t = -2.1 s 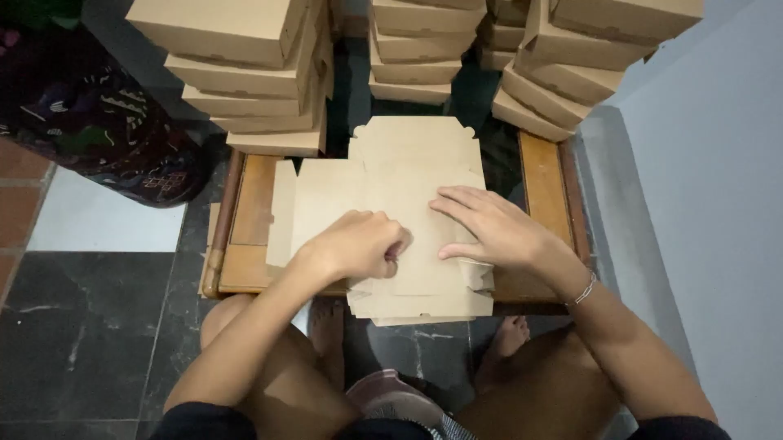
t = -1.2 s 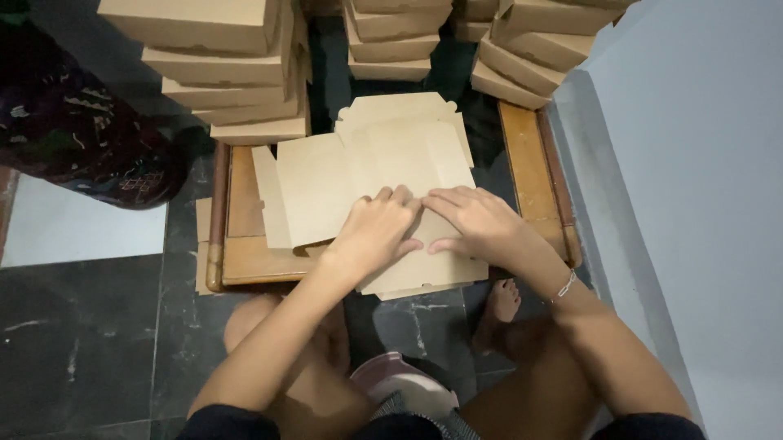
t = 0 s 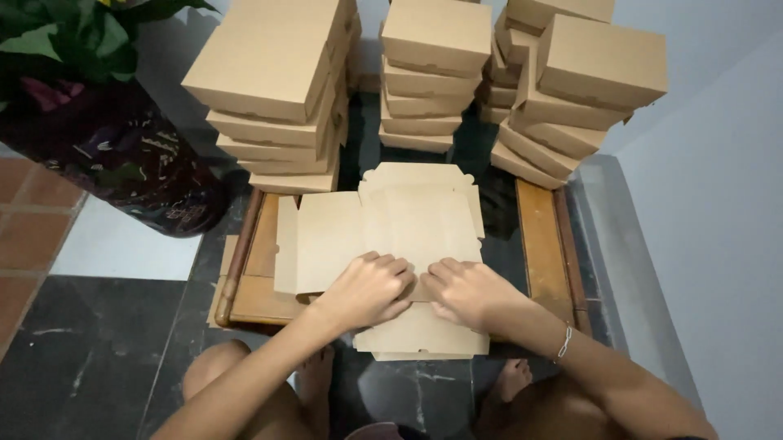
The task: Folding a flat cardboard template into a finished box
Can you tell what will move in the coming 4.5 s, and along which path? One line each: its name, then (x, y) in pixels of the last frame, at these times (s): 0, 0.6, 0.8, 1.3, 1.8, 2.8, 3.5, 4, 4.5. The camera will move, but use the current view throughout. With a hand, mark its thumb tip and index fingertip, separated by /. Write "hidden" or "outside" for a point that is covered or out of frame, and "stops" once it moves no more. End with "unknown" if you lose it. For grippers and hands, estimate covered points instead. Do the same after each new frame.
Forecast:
flat brown cardboard box template: (377, 238) (374, 241) (370, 242) (368, 238) (367, 235) (367, 236) (364, 237) stops
left hand: (408, 296)/(399, 283) (415, 289)/(406, 282) (421, 291)/(406, 281) (415, 285)/(407, 281) (407, 284)/(400, 284) (407, 266)/(403, 272) (399, 266)/(403, 241) (393, 265)/(390, 226) (392, 266)/(395, 220)
right hand: (434, 301)/(433, 280) (440, 296)/(440, 281) (441, 291)/(438, 279) (464, 285)/(448, 272) (446, 293)/(446, 274) (424, 266)/(427, 256) (423, 264)/(432, 225) (437, 268)/(439, 221) (421, 273)/(428, 218)

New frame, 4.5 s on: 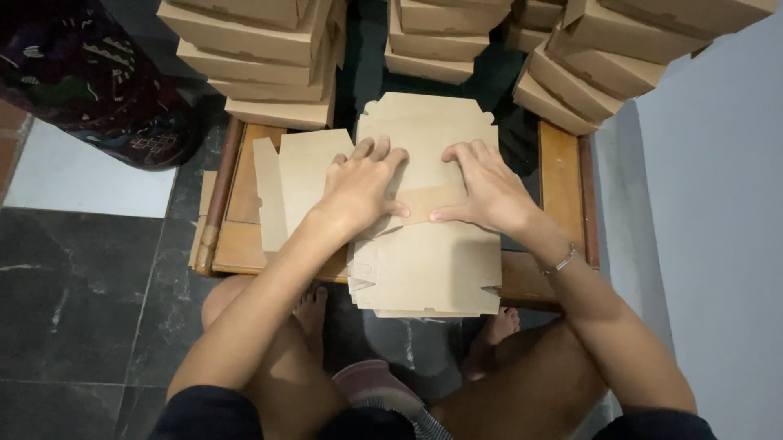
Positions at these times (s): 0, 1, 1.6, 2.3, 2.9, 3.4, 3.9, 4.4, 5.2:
left hand: (401, 213)/(407, 160) (408, 207)/(407, 155) (414, 208)/(406, 155) (424, 217)/(406, 155) (459, 218)/(464, 103) (438, 220)/(452, 122) (412, 221)/(423, 128) (438, 217)/(456, 122) (430, 204)/(433, 193)
right hand: (434, 222)/(446, 160) (405, 227)/(413, 160) (434, 223)/(453, 148) (458, 207)/(476, 136) (460, 206)/(475, 139) (462, 204)/(479, 139) (462, 201)/(479, 141) (459, 201)/(478, 141) (473, 254)/(471, 183)

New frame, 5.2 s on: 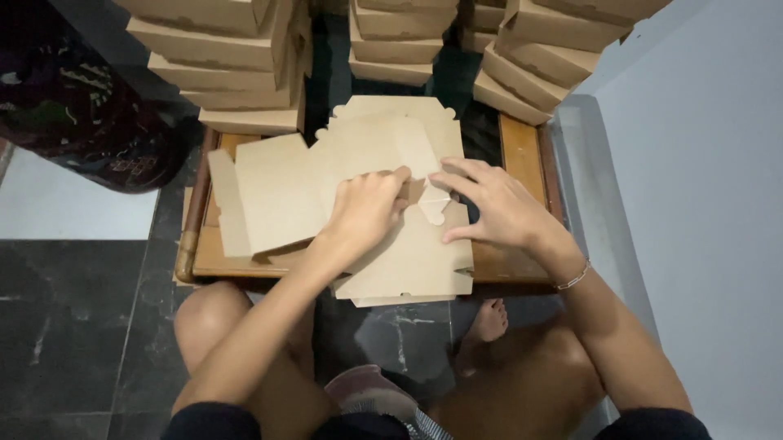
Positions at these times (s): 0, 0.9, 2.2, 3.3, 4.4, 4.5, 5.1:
left hand: (401, 201)/(403, 191) (412, 223)/(404, 227) (415, 227)/(414, 204) (417, 232)/(420, 209) (416, 231)/(421, 197) (414, 231)/(418, 193) (414, 230)/(416, 188)
right hand: (443, 245)/(437, 178) (432, 216)/(434, 207) (431, 201)/(441, 189) (444, 204)/(451, 155) (426, 203)/(446, 137) (425, 203)/(445, 138) (412, 206)/(437, 138)

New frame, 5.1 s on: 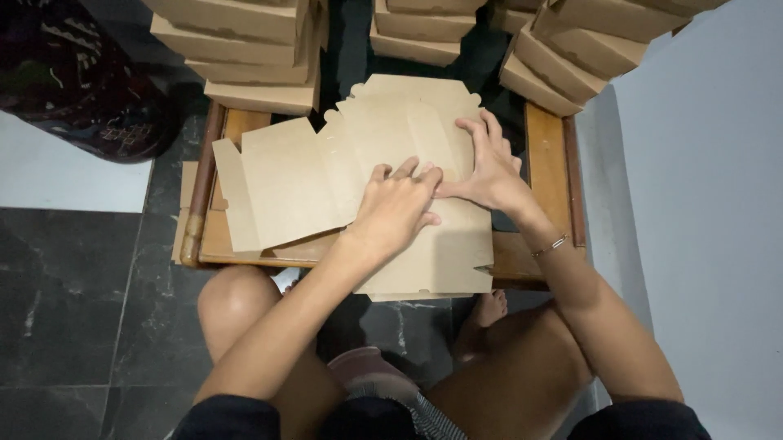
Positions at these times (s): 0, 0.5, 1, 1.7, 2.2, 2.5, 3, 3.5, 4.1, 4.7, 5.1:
flat brown cardboard box template: (343, 169) (345, 168) (349, 168) (348, 171) (354, 177) (353, 167) (359, 166) (384, 181) (423, 154) (446, 133) (479, 151)
left hand: (432, 219)/(436, 175) (434, 221)/(439, 179) (436, 221)/(439, 177) (445, 193)/(443, 143) (453, 194)/(442, 135) (437, 188)/(438, 131) (396, 161)/(375, 97) (393, 133)/(364, 59) (368, 101)/(365, 85) (388, 150)/(369, 132) (447, 193)/(453, 212)
right hand: (429, 194)/(458, 122) (432, 197)/(458, 121) (452, 192)/(469, 124) (464, 191)/(472, 129) (463, 192)/(470, 131) (470, 186)/(479, 128) (469, 188)/(466, 159) (504, 152)/(510, 147) (508, 164)/(504, 150) (630, 106)/(559, 108) (526, 135)/(549, 103)

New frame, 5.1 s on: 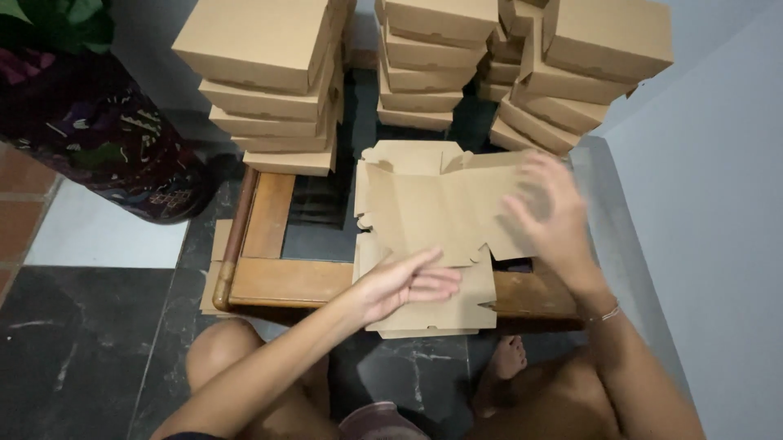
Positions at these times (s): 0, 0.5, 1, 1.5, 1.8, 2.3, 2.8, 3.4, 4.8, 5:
flat brown cardboard box template: (462, 210) (461, 217) (460, 217) (465, 226) (466, 228) (467, 227) (471, 228) (473, 229) (471, 235) (473, 235)
left hand: (436, 248)/(445, 264) (384, 273)/(377, 242) (374, 246)/(378, 249) (370, 245)/(376, 247) (376, 245)/(377, 248) (383, 245)/(380, 249) (379, 248)/(380, 241) (378, 245)/(378, 241) (377, 249)/(382, 238) (379, 243)/(380, 235)
right hand: (501, 195)/(518, 169) (431, 253)/(426, 212) (411, 262)/(403, 236) (409, 262)/(404, 247) (395, 260)/(396, 239) (394, 250)/(400, 247) (396, 249)/(399, 246) (398, 236)/(403, 236) (391, 239)/(401, 223) (393, 243)/(408, 222)

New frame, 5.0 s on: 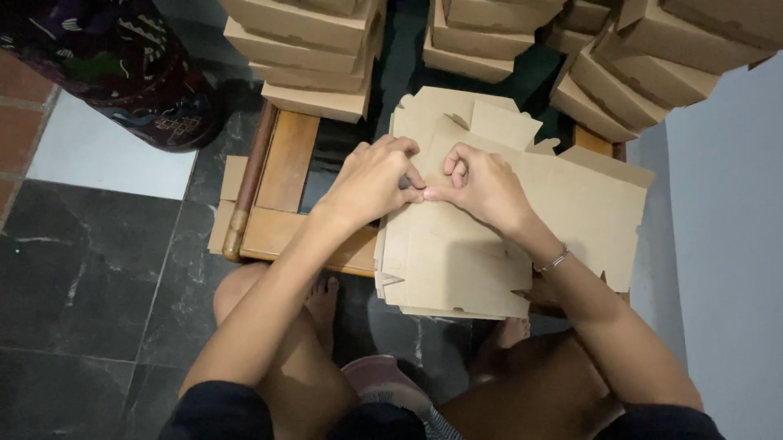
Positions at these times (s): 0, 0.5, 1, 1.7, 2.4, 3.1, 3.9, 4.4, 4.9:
left hand: (416, 200)/(418, 192) (427, 195)/(431, 151) (424, 184)/(430, 128) (418, 179)/(446, 160) (414, 183)/(439, 165) (439, 164)/(440, 150) (442, 180)/(451, 160) (463, 208)/(460, 160) (442, 190)/(433, 132)
right hand: (431, 202)/(451, 180) (446, 204)/(455, 181) (447, 201)/(458, 180) (450, 202)/(464, 181) (418, 200)/(451, 178) (421, 186)/(456, 173) (456, 194)/(486, 185) (461, 188)/(488, 189) (466, 184)/(490, 186)

